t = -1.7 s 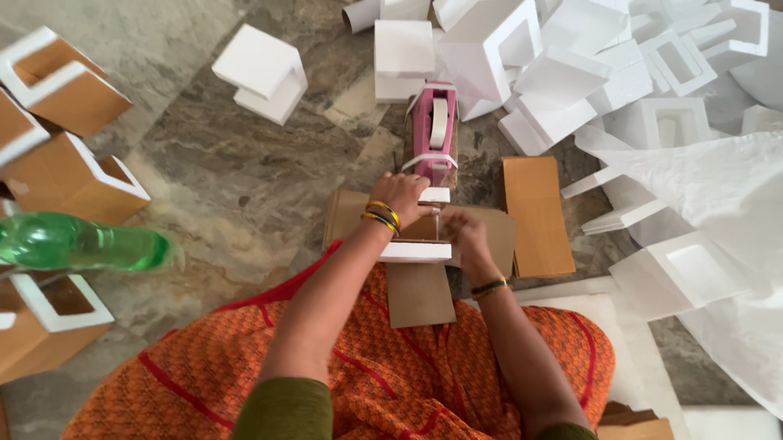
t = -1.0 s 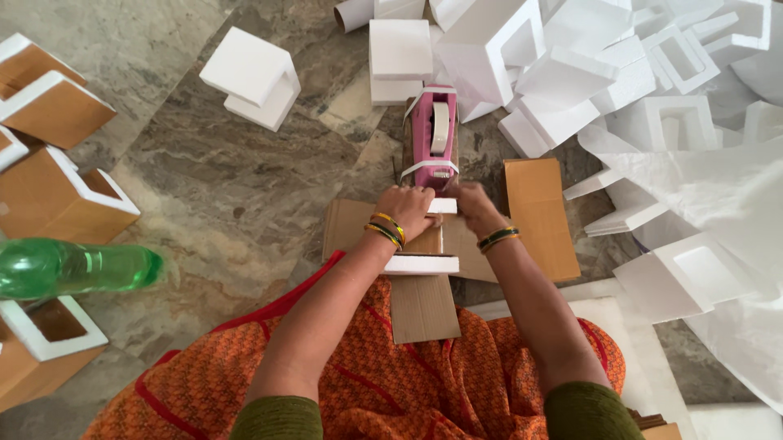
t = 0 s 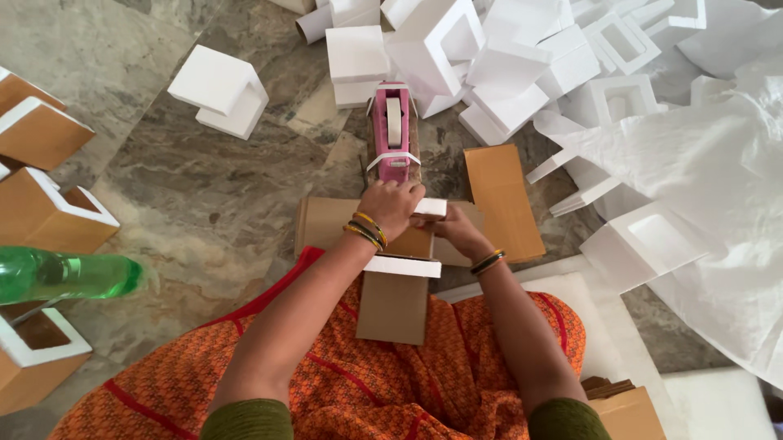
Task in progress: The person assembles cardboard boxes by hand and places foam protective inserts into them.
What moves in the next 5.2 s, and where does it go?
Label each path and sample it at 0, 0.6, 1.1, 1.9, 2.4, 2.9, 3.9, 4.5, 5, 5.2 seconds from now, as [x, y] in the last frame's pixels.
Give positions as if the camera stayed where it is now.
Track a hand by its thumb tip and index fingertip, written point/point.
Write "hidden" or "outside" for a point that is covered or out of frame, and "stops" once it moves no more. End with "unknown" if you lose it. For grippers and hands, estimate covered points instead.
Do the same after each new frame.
foam insert wrapped in brown cardboard: [409, 241] [414, 235] [409, 233] [412, 236] [414, 241] [412, 235] [413, 241] [413, 224] [401, 259] [416, 245]
left hand: [421, 218]/[414, 197] [414, 207]/[407, 167] [398, 145]/[387, 156] [396, 230]/[373, 198] [397, 228]/[385, 194] [407, 174]/[401, 182] [406, 227]/[403, 204] [401, 203]/[391, 182] [426, 223]/[425, 217] [452, 251]/[453, 182]
right hand: [424, 225]/[418, 216] [428, 216]/[420, 189] [426, 218]/[423, 196] [427, 218]/[424, 197] [433, 223]/[428, 200] [433, 222]/[430, 201] [434, 225]/[427, 204] [454, 229]/[448, 184] [429, 247]/[439, 178] [440, 223]/[437, 201]

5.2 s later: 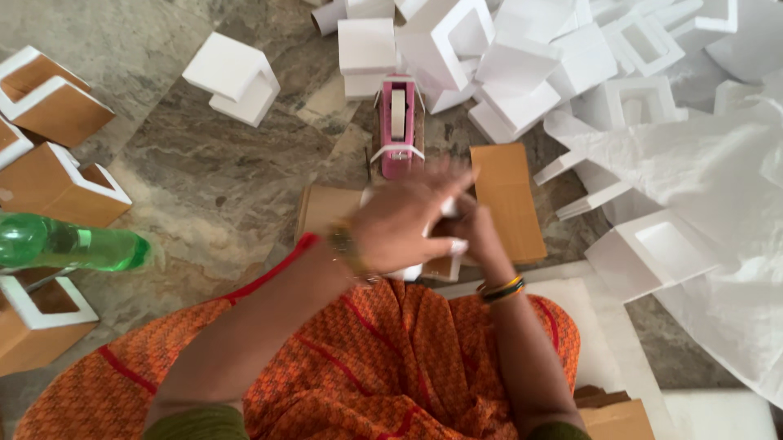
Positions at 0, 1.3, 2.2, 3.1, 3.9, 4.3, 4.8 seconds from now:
foam insert wrapped in brown cardboard: [414, 242] [398, 237] [398, 226] [397, 227] [404, 231] [402, 228] [412, 241]
left hand: [442, 245]/[446, 177] [401, 231]/[398, 174] [398, 205]/[398, 182] [417, 206]/[397, 187] [414, 211]/[401, 193] [400, 202]/[400, 191] [398, 224]/[401, 201]
right hand: [439, 221]/[437, 200] [411, 215]/[407, 201] [435, 172]/[427, 159] [420, 220]/[417, 221] [418, 190]/[414, 191] [431, 212]/[428, 191] [427, 232]/[430, 217]

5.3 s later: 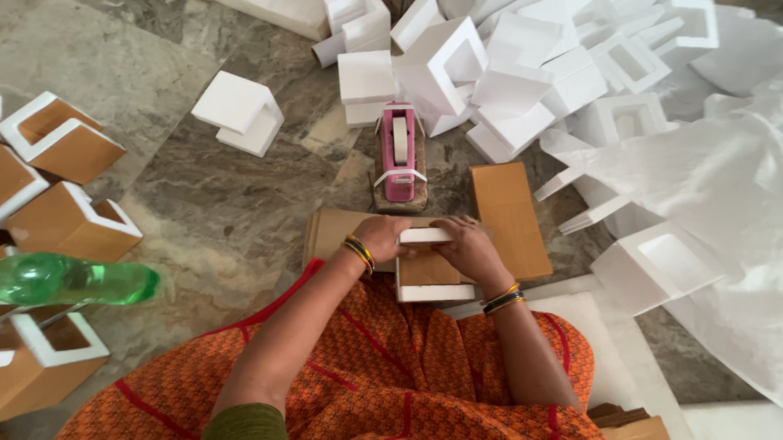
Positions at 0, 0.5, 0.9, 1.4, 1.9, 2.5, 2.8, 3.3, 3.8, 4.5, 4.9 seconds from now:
foam insert wrapped in brown cardboard: [431, 265] [424, 255] [425, 256] [425, 258] [425, 264] [423, 258] [426, 257] [431, 265] [405, 246] [407, 240] [403, 235]
left hand: [415, 250]/[408, 227] [399, 169]/[394, 181] [408, 207]/[406, 210] [408, 253]/[385, 215] [411, 252]/[397, 210] [412, 195]/[406, 203] [414, 209]/[405, 219] [403, 226]/[391, 214] [395, 229]/[377, 197] [386, 230]/[390, 205] [387, 202]/[394, 198]
right hand: [429, 250]/[434, 213] [432, 240]/[433, 219] [433, 240]/[433, 218] [435, 241]/[434, 218] [435, 246]/[433, 223] [434, 241]/[436, 220] [435, 241]/[437, 220] [441, 246]/[441, 224] [434, 281]/[438, 246] [414, 163]/[412, 165] [413, 222]/[411, 225]

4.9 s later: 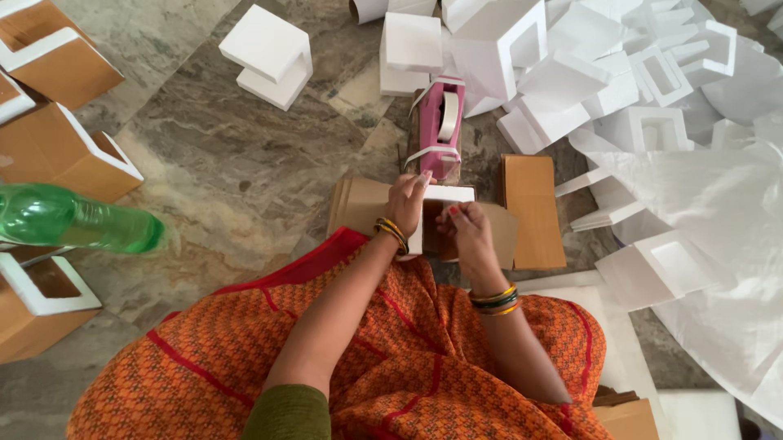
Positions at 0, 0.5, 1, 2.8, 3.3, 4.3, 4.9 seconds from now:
foam insert wrapped in brown cardboard: [438, 219] [441, 225] [441, 226] [457, 236] [454, 238] [442, 210] [459, 261]
left hand: [427, 183]/[430, 181] [441, 202]/[430, 192] [438, 214]/[429, 191] [445, 225]/[441, 202] [440, 226]/[434, 180] [416, 208]/[413, 201] [451, 257]/[438, 220]
right hand: [451, 207]/[449, 210] [435, 226]/[434, 227] [431, 233]/[427, 228] [461, 198]/[455, 198] [473, 180]/[464, 175] [528, 231]/[518, 206] [485, 255]/[481, 239]

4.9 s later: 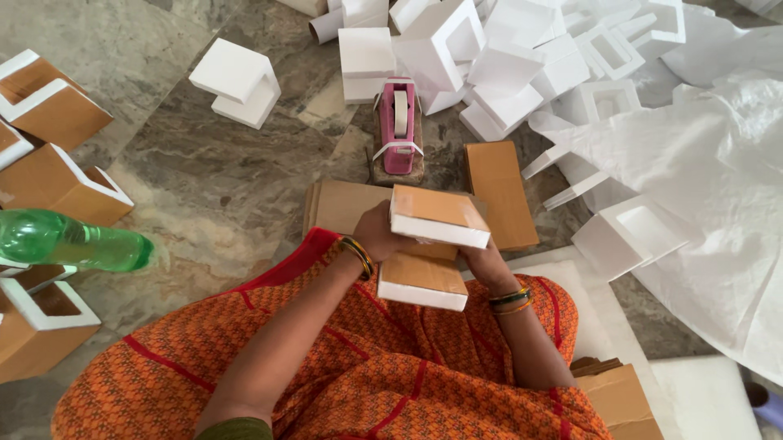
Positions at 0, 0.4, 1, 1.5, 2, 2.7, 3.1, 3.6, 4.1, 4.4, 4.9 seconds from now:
foam insert wrapped in brown cardboard: [431, 246] [430, 249] [409, 255] [583, 239] hidden hidden hidden hidden hidden hidden hidden
white U-shaped foam insert: [628, 236] [628, 236] [628, 236] [628, 236] [628, 236] [473, 221] [478, 215] [408, 209] [414, 220] [409, 217] [389, 210]
long brown cardboard strip: [349, 208] [349, 208] [349, 208] [349, 208] [349, 208] [390, 214] [391, 216] [377, 219] [380, 222] [380, 222] [429, 222]
left hand: [419, 241]/[405, 208] [422, 237]/[403, 209] [408, 234]/[387, 194] [395, 238]/[388, 216] [386, 228]/[380, 221] [338, 223]/[317, 210] [343, 209]/[331, 208] [369, 218]/[355, 228] [380, 222]/[370, 222] [401, 235]/[377, 220] [371, 224]/[350, 202]
right hand: [457, 237]/[453, 223] [436, 247]/[430, 240] [436, 245]/[433, 225] [618, 270]/[598, 265] [764, 332]/[775, 328] [498, 213]/[526, 178] [465, 236]/[488, 219] [415, 226]/[425, 194] [437, 237]/[458, 198] [430, 232]/[452, 191] [467, 220]/[484, 201]

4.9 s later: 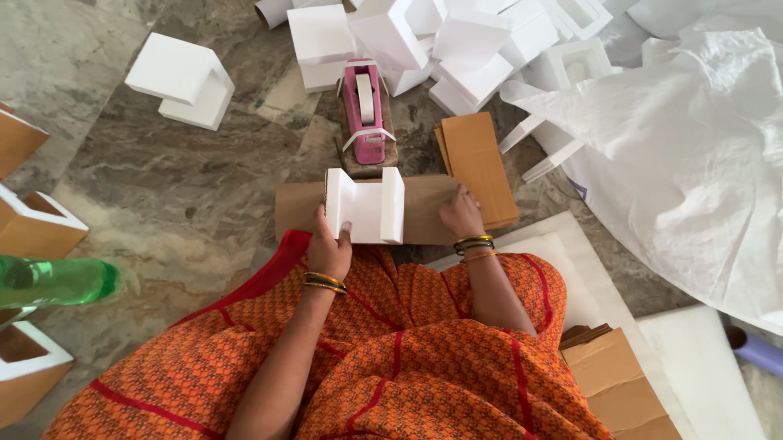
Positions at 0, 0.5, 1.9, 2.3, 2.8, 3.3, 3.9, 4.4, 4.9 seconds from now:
white U-shaped foam insert: [365, 208] [371, 230] [351, 205] [352, 208] [353, 217] [336, 243] stops
long brown cardboard strip: [410, 210] [385, 260] [351, 254] [358, 253] [361, 258] [345, 263] stops
orange-brown creased cardboard sheet: [477, 169] [477, 169] [473, 172] [478, 171] [427, 149] [368, 202] [376, 207] [380, 221] [380, 221]
left hand: [347, 224]/[322, 202] [353, 213]/[361, 182] [342, 162]/[327, 172] [342, 164]/[330, 175] [331, 164]/[331, 177] [353, 193]/[354, 187] [347, 204]/[338, 185] [343, 204]/[333, 183] [359, 197]/[341, 178]
right hand: [449, 206]/[465, 183] [412, 258]/[407, 238] [461, 227]/[488, 173] [478, 198]/[503, 162] [455, 176]/[456, 186] [389, 216]/[382, 213] [402, 213]/[399, 214] [389, 207]/[388, 216] [390, 206]/[388, 216]

